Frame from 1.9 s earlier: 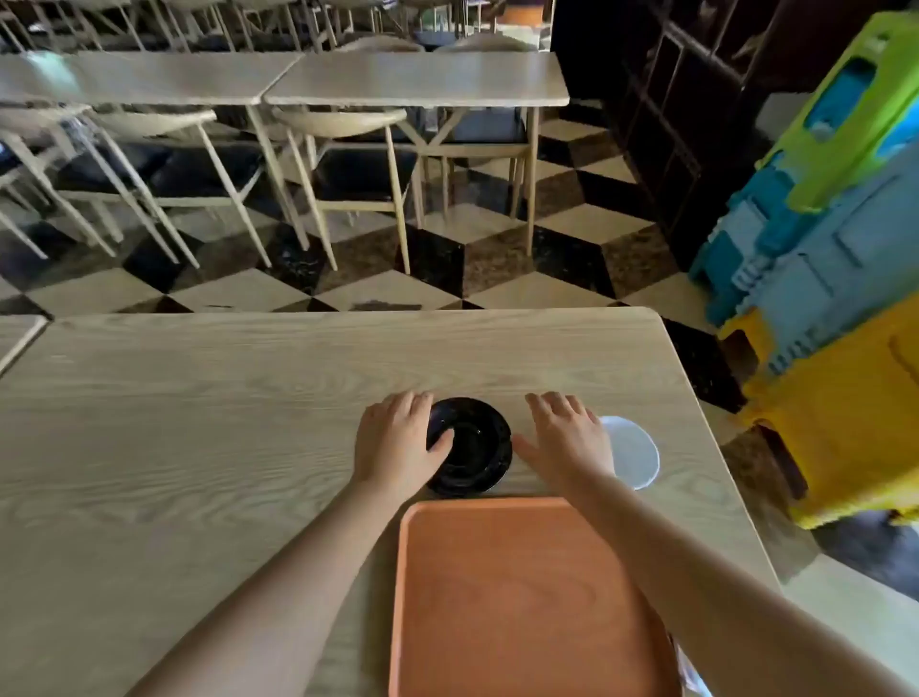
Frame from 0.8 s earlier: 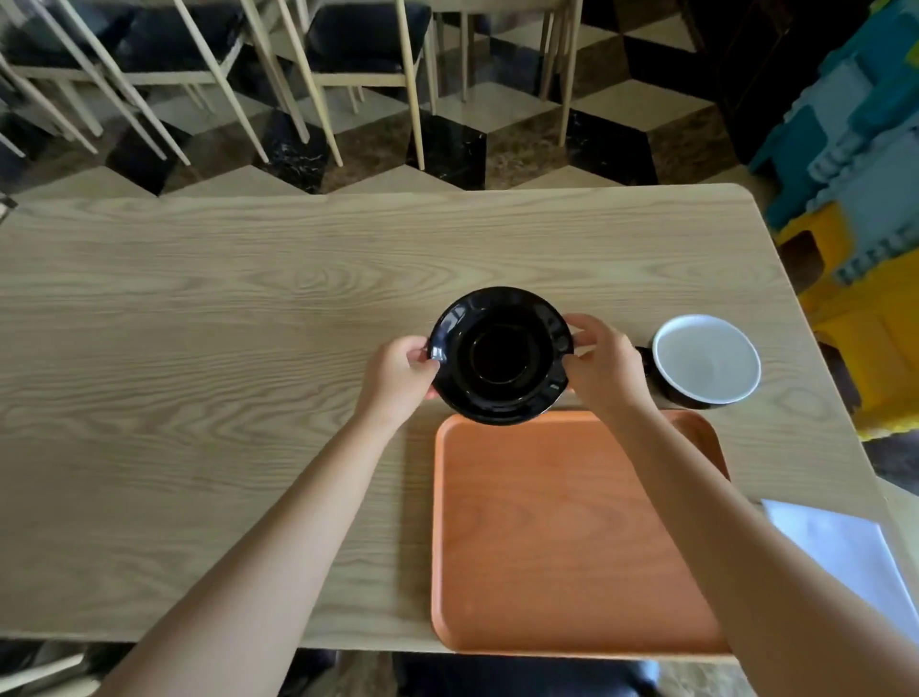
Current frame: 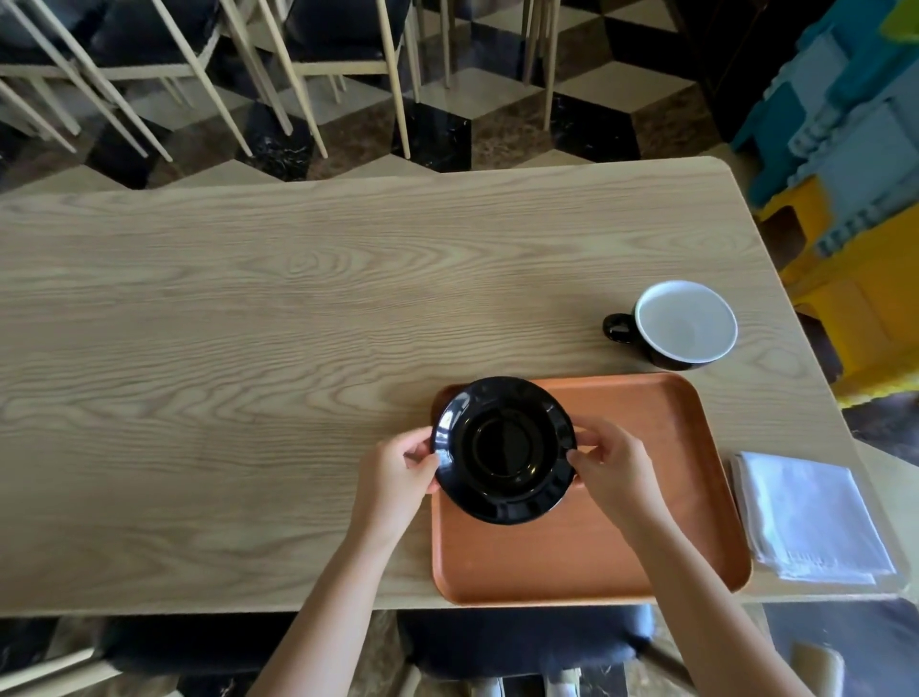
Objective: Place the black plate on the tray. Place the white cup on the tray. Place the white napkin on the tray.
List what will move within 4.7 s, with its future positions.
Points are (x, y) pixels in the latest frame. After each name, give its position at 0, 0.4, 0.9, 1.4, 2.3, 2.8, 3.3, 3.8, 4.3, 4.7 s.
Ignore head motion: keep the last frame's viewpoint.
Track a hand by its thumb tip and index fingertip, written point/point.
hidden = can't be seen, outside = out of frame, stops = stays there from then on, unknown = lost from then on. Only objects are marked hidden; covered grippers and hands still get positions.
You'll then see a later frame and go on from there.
white cup with black handle: (684, 325) (684, 325) (684, 325) (678, 324) (661, 404) (659, 396) stops
folded white napkin: (810, 517) (810, 517) (810, 517) (810, 517) (810, 517) (810, 517) (810, 517) (817, 519) (857, 531) (723, 529)
left hand: (436, 454)/(443, 422) (437, 454)/(440, 432) (503, 367)/(498, 353) (643, 360)/(641, 315) (629, 441)/(615, 417) (626, 435)/(614, 407) (783, 555)/(775, 499) (794, 610)/(763, 535) (772, 538)/(752, 477) (661, 557)/(666, 503)
right hand: (571, 456)/(559, 420) (574, 459)/(558, 423) (675, 395)/(668, 373) (702, 369)/(711, 330) (703, 457)/(700, 422) (702, 452)/(699, 418) (806, 500)/(804, 470) (858, 499)/(850, 477) (889, 507)/(898, 488) (764, 537)/(764, 483)

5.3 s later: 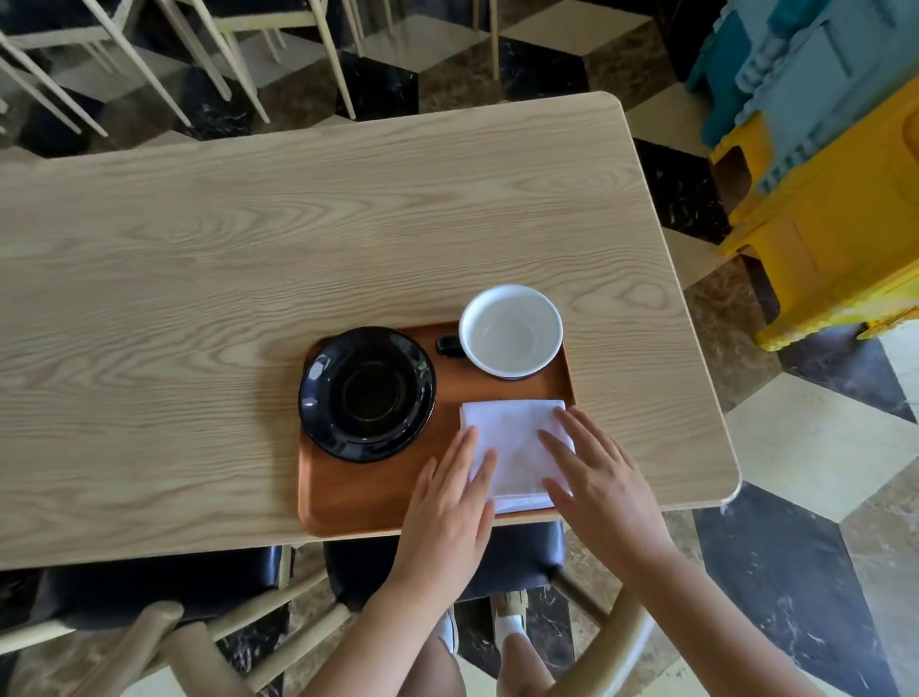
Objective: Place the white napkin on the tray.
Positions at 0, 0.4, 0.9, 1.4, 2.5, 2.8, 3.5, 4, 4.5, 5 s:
black plate: (368, 394) (368, 394) (364, 394) (363, 408) (365, 428) stops
white cup with black handle: (510, 332) (510, 332) (510, 332) (510, 332) (510, 332) (513, 333) (495, 346) stops
folded white napkin: (515, 454) (513, 454) (517, 455) (517, 455) (517, 455) (517, 455) (517, 455) (517, 455) (513, 450) (496, 455)
left hand: (487, 494)/(489, 451) (485, 503)/(489, 455) (349, 496)/(352, 455) (340, 516)/(345, 466) (417, 367)/(415, 327) (470, 355)/(461, 306) (449, 353)/(450, 328) (434, 378)/(423, 342) (514, 484)/(506, 441) (496, 499)/(483, 442)
right hand: (554, 486)/(549, 441) (549, 471)/(549, 442) (421, 467)/(415, 429) (417, 484)/(416, 448) (508, 356)/(519, 324) (541, 342)/(556, 291) (547, 347)/(530, 301) (555, 387)/(553, 353) (539, 461)/(543, 432) (521, 465)/(530, 441)

